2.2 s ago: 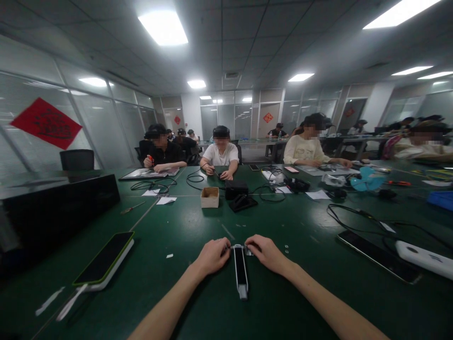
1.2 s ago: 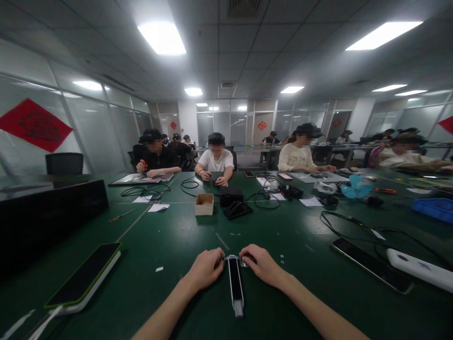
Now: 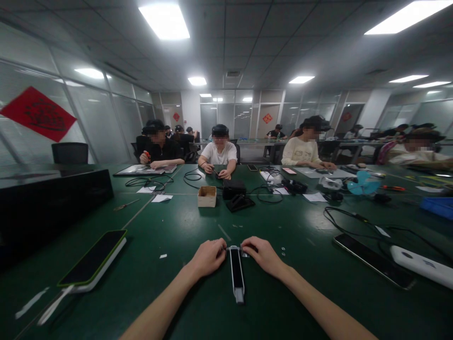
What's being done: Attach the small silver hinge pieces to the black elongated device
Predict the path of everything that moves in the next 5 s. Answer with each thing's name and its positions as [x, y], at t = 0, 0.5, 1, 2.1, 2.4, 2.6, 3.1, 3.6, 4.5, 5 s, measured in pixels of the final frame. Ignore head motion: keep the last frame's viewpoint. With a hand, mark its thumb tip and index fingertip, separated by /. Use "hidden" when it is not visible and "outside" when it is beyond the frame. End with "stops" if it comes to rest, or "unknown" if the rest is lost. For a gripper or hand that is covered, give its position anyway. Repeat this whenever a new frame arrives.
left hand: [224, 252]/[226, 252] [224, 252]/[226, 251] [224, 250]/[226, 249] [235, 253]/[236, 253] [234, 252]/[236, 251] [234, 254]/[234, 251] [224, 252]/[223, 251] stops
right hand: [245, 248]/[242, 248] [251, 242]/[248, 240] [272, 250]/[268, 250] [237, 251]/[237, 249] [237, 254]/[236, 247] [237, 253]/[235, 249] [249, 246]/[246, 244] [246, 250]/[244, 251] [285, 246]/[284, 247] [253, 245]/[248, 244]

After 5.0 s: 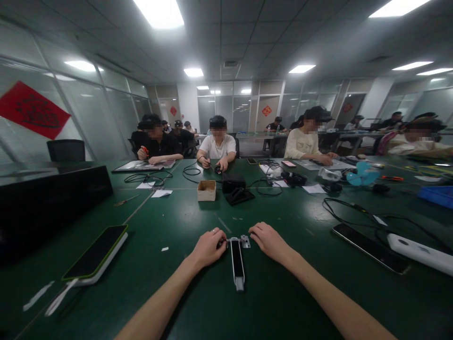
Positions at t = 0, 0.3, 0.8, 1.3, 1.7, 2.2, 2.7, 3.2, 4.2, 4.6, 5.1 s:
right hand: [253, 236]/[247, 235] [247, 240]/[245, 240] [246, 243]/[245, 241] [245, 241]/[244, 241] [246, 239]/[245, 240] [251, 239]/[246, 240] [251, 240]/[245, 241] [251, 239]/[244, 241] [272, 227]/[275, 231] [280, 245]/[279, 245] [258, 246]/[256, 246]

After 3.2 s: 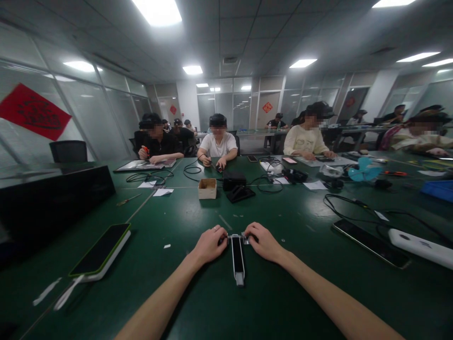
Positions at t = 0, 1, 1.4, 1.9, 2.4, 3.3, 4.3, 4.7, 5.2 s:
left hand: [226, 240]/[227, 240] [226, 239]/[227, 239] [225, 239]/[227, 238] [225, 237]/[227, 234] [237, 243]/[238, 240] [224, 240]/[226, 239] stops
right hand: [251, 236]/[245, 238] [272, 224]/[276, 228] [281, 241]/[280, 242] [258, 242]/[256, 242] [238, 241]/[239, 240] [244, 238]/[243, 238] stops

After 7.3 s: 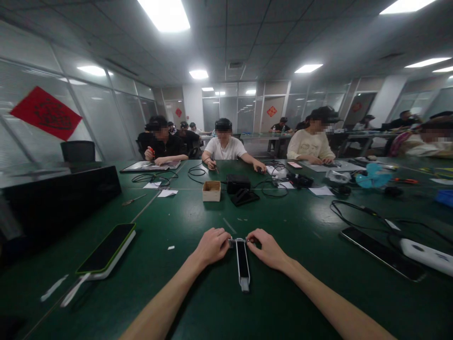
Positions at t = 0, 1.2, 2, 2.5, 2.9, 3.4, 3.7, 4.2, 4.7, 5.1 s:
black and silver elongated device: [243, 263] [269, 230] [310, 214] [310, 217] [311, 217] [310, 217] [311, 217] [311, 218] [316, 220] [316, 220]
small silver hinge piece: [251, 243] [265, 215] hidden hidden hidden hidden hidden hidden hidden hidden
small silver hinge piece: [232, 242] [249, 222] [294, 208] [295, 209] stops
left hand: [226, 241]/[230, 242] [223, 233]/[226, 231] [224, 236]/[227, 232] [224, 238]/[227, 233] stops
right hand: [249, 243]/[247, 243] [267, 232]/[268, 226] [298, 208]/[298, 206] [298, 207]/[298, 207] [299, 207]/[299, 207] [298, 207]/[298, 207] [298, 206]/[298, 207] [298, 210]/[299, 210] [312, 204]/[312, 208] [312, 204]/[315, 212]

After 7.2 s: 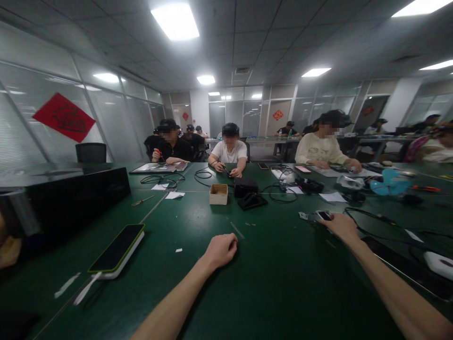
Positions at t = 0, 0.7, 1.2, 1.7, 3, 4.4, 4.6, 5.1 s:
black and silver elongated device: [331, 222] [328, 222] hidden hidden hidden [287, 255] [257, 267] [251, 268]
small silver hinge piece: hidden [327, 210] hidden hidden hidden [316, 222] stops
left hand: [234, 245]/[237, 245] [234, 245]/[237, 246] [234, 245]/[237, 246] [234, 245]/[237, 246] [235, 246]/[237, 247] [241, 249]/[240, 244] [243, 253]/[242, 246] [238, 247]/[241, 249]

